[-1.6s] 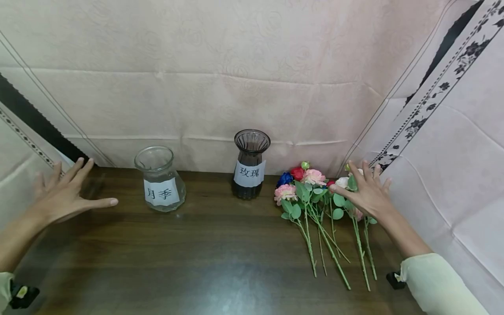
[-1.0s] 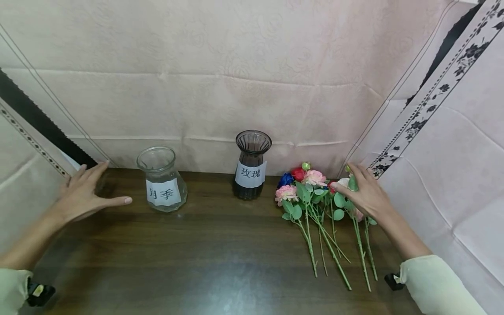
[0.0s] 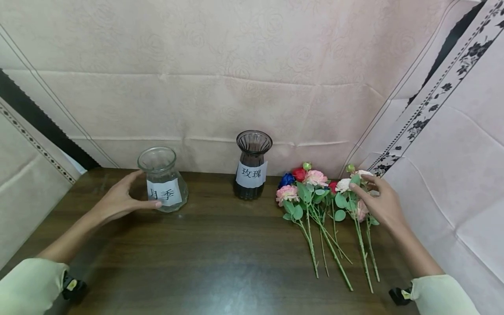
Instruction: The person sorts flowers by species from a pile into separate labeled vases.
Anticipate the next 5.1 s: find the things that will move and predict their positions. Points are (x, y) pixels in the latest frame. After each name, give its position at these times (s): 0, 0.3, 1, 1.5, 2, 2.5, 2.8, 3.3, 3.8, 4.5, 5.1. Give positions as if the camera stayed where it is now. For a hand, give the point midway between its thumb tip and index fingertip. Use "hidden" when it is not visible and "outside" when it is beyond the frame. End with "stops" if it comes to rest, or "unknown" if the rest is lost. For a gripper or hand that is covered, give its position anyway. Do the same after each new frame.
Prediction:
cream rose sprig: (353, 200) (353, 200) (353, 200) (353, 200) (352, 200) (349, 194) (348, 189) (344, 182) (337, 175) (334, 162) (327, 155)
left hand: (150, 185) (152, 186) (154, 187) (161, 188) (163, 188) (163, 191) stops
right hand: (355, 179) (360, 192) (359, 224) (353, 235) (348, 230) (342, 222) (340, 215) (330, 202) (316, 192) (299, 175) (283, 165)

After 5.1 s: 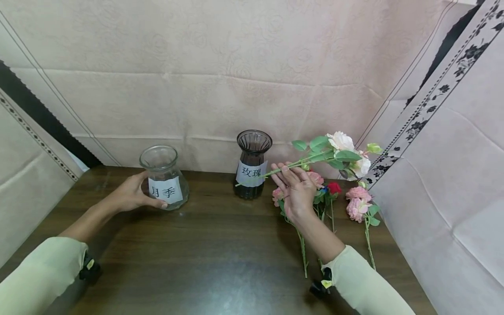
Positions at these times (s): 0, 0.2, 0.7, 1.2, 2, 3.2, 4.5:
cream rose sprig: (326, 155) (322, 153) (309, 145) (298, 142) (255, 133) (206, 131) (185, 141)
right hand: (283, 164) (278, 161) (263, 152) (251, 147) (208, 138) (174, 152) (204, 180)

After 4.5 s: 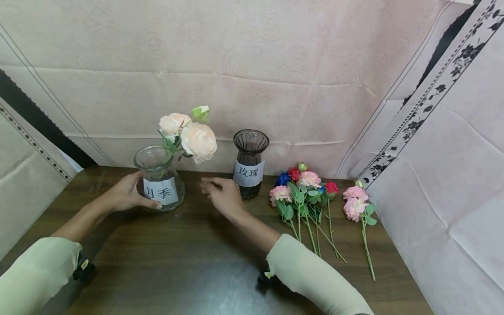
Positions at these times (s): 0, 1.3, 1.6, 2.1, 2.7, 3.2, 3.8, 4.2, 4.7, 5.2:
coral pink rose sprig: (295, 202) (295, 202) (295, 202) (295, 202) (295, 202) (295, 202) (294, 203) (298, 198) (306, 182) (307, 167)
right hand: (200, 180) (253, 195) (265, 197) (287, 202) (306, 219) (302, 231) (294, 238) (290, 233) (282, 213) (275, 192)

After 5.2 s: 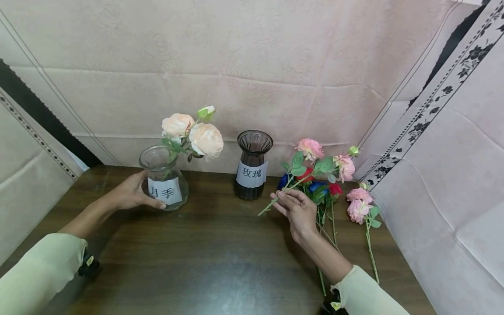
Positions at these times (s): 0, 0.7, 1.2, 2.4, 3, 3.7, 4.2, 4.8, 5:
coral pink rose sprig: (312, 168) (301, 158) (279, 151) (237, 129) (225, 133) (211, 135) (215, 133) (192, 128) (199, 137)
right hand: (279, 192) (260, 178) (236, 170) (196, 148) (182, 149) (173, 154) (183, 146) (175, 154) (175, 158)

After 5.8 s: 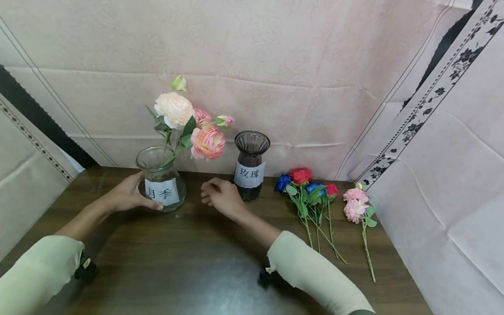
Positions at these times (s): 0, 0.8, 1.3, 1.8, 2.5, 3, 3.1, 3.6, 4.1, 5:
light pink rose sprig: (360, 214) (360, 214) (360, 214) (360, 214) (360, 214) (360, 214) (360, 214) (360, 213) (355, 206) (356, 193)
right hand: (200, 187) (243, 194) (274, 196) (300, 200) (335, 210) (360, 227) (363, 229) (360, 242) (353, 234) (345, 219)

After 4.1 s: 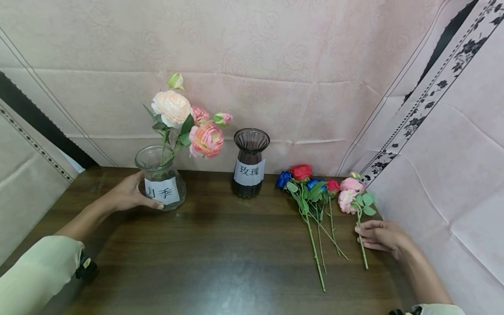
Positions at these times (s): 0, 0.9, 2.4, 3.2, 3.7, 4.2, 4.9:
light pink rose sprig: (356, 203) (357, 190) (335, 176) (318, 160) (310, 152) (287, 145) (256, 138)
right hand: (355, 230) (346, 216) (308, 191) (285, 175) (274, 165) (249, 158) (215, 147)

